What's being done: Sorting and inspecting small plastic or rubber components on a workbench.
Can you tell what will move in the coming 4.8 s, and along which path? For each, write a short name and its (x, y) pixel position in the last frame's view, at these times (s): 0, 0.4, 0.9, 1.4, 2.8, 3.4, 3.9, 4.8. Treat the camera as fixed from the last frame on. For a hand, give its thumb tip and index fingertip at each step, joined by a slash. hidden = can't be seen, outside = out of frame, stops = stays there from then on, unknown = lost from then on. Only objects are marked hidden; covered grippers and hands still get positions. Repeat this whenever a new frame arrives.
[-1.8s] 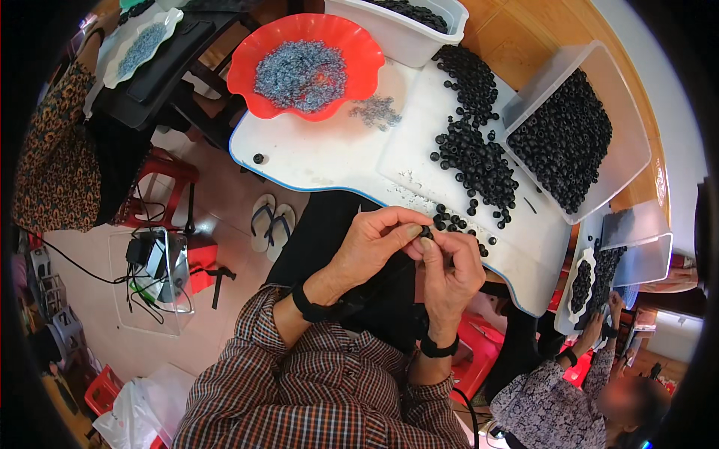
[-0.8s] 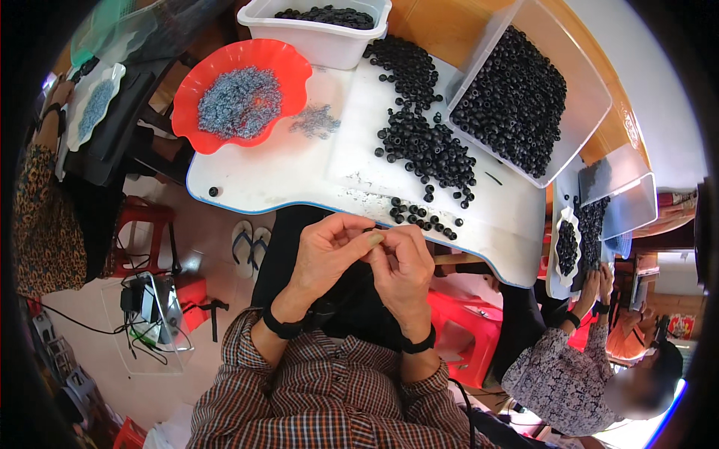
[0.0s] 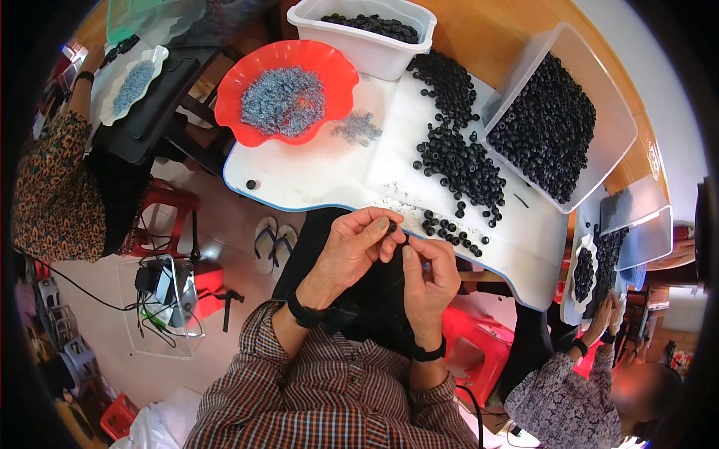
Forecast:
small black round cap: (392, 227) (389, 208) (397, 224) (417, 241) (409, 93) hidden hidden hidden
left hand: (383, 220)/(399, 219) (373, 196)/(397, 197) (386, 213)/(404, 214) (414, 249)/(420, 231) (401, 83)/(405, 94) (434, 195)/(429, 191) (454, 221)/(457, 212) (416, 221)/(424, 222)

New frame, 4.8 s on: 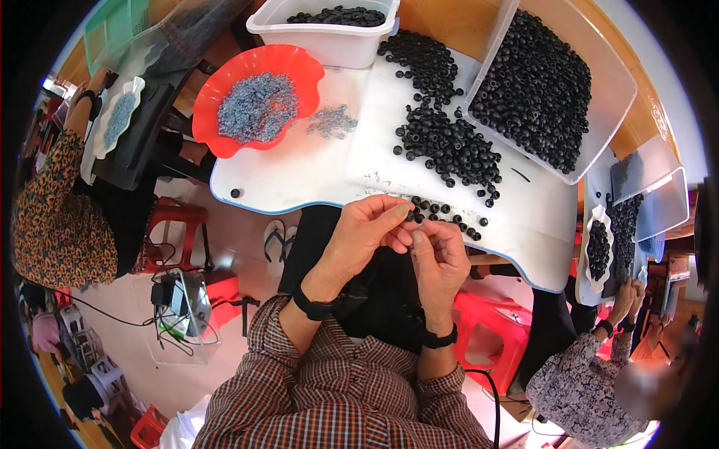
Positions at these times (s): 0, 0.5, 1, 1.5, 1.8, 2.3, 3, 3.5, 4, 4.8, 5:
small black round cap: (410, 213) (399, 230) (389, 228) (380, 230) (381, 230) (366, 216) (359, 217) (337, 202) (334, 209) stops
small pile of translucent blue-grey parts: (333, 121) (333, 121) (333, 121) (333, 121) (333, 121) (333, 121) (333, 121) (333, 121) (331, 154) stops
left hand: (401, 207)/(411, 207) (392, 224)/(399, 224) (381, 219)/(389, 222) (376, 221)/(382, 225) (374, 222)/(384, 222) (356, 209)/(372, 207) (350, 208)/(365, 208) (322, 195)/(338, 188) (322, 203)/(336, 197) stops
right hand: (418, 235)/(424, 227) (400, 237)/(408, 233) (388, 235)/(399, 229) (377, 239)/(388, 233) (380, 239)/(393, 232) (393, 225)/(404, 219) (387, 203)/(389, 198) (353, 160)/(345, 136) (350, 159)/(327, 145) (353, 191)/(348, 180) (354, 192)/(350, 183)

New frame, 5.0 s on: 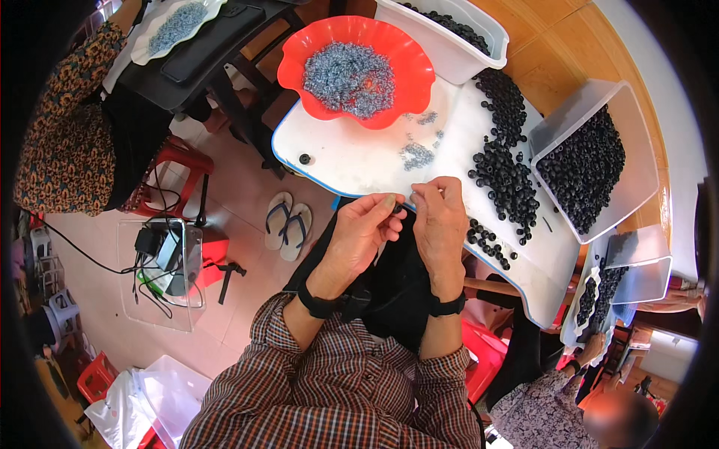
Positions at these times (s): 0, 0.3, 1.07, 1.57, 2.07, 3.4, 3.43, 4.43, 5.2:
small black round cap: (398, 208) (399, 207) (418, 227) (424, 255) (418, 243) (441, 232) (442, 232) (448, 235) (447, 238)
left hand: (388, 197)/(401, 198) (387, 199)/(402, 197) (408, 218)/(420, 218) (422, 245)/(430, 244) (413, 232)/(424, 235) (433, 222)/(446, 225) (434, 222)/(446, 225) (438, 227)/(449, 227) (438, 232)/(449, 227)
right hand: (422, 197)/(422, 188) (423, 209)/(424, 202) (426, 235)/(445, 214) (429, 256)/(443, 235) (452, 223)/(453, 215) (458, 242)/(459, 234) (457, 243)/(460, 234) (447, 244)/(455, 236) (451, 244)/(456, 239)

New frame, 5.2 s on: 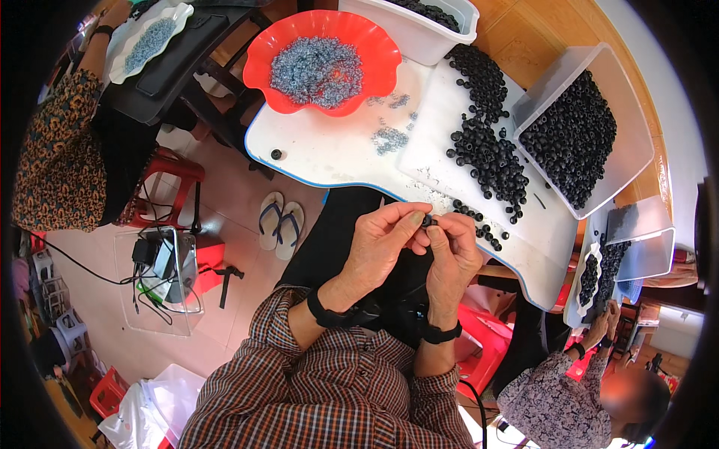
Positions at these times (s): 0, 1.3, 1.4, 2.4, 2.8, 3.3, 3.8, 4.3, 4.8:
small black round cap: (427, 221) hidden hidden (411, 211) (411, 207) (416, 218) (421, 223) stops
left hand: (416, 216)/(429, 209) (412, 220)/(421, 212) (412, 219)/(420, 211) (396, 206)/(415, 198) (394, 202)/(415, 194) (399, 210)/(417, 204) (411, 217)/(422, 208) (410, 214)/(419, 219) (411, 217)/(423, 217)

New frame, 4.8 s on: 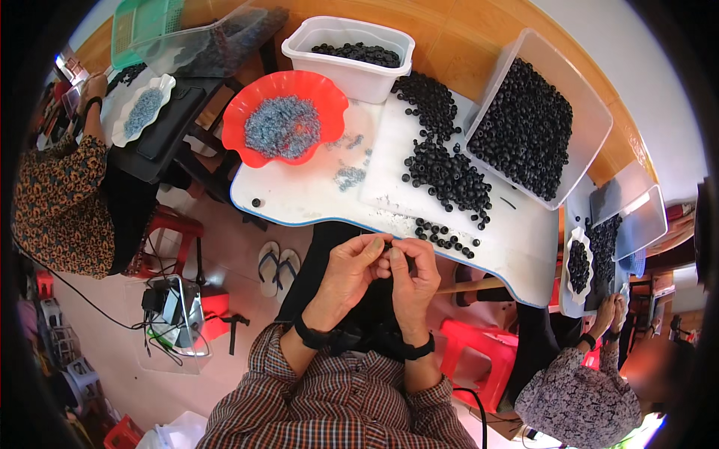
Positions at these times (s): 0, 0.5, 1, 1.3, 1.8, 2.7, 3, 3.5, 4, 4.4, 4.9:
small black round cap: (388, 244) (391, 246) (393, 239) (385, 202) hidden hidden hidden hidden hidden hidden hidden
left hand: (377, 240)/(390, 240) (380, 241)/(394, 240) (376, 229)/(397, 227) (375, 186)/(390, 196) (361, 65)/(372, 73) (336, 183)/(331, 177) (333, 186)/(327, 182) (363, 208)/(370, 221) (393, 230)/(395, 242) (407, 227)/(409, 222) (408, 228)/(422, 220)
right hand: (397, 251)/(397, 246) (403, 252)/(398, 240) (414, 251)/(408, 239) (406, 251)/(403, 245) (406, 248)/(403, 244) (377, 251)/(375, 249) (376, 252)/(375, 249) (389, 240)/(388, 233) (398, 244)/(400, 236) (420, 246)/(423, 240) (437, 245)/(433, 239)

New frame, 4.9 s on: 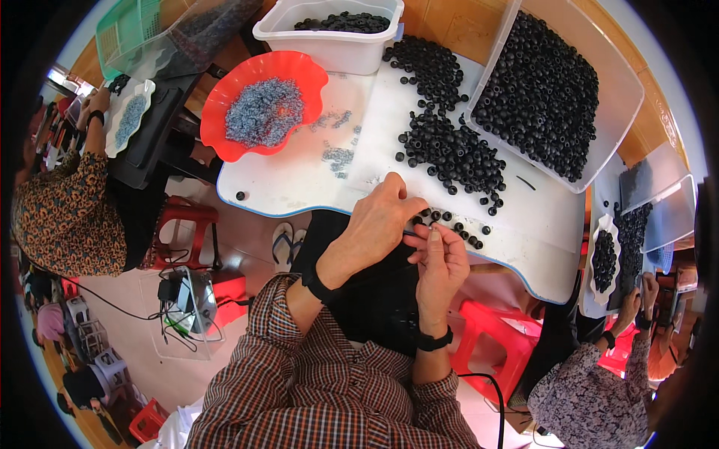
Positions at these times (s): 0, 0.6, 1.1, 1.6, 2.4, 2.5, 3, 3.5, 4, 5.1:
small black round cap: (425, 212) (404, 210) (393, 219) (391, 229) (384, 232) (382, 234) (384, 234) (385, 236) stops
left hand: (404, 213)/(420, 204) (401, 218)/(401, 204) (381, 217)/(396, 208) (377, 227)/(391, 215) (374, 231)/(386, 221) (373, 231)/(385, 222) (373, 232)/(387, 226) (376, 232)/(387, 225) stops
right hand: (437, 233)/(433, 225) (434, 232)/(430, 225) (423, 238)/(425, 229) unknown

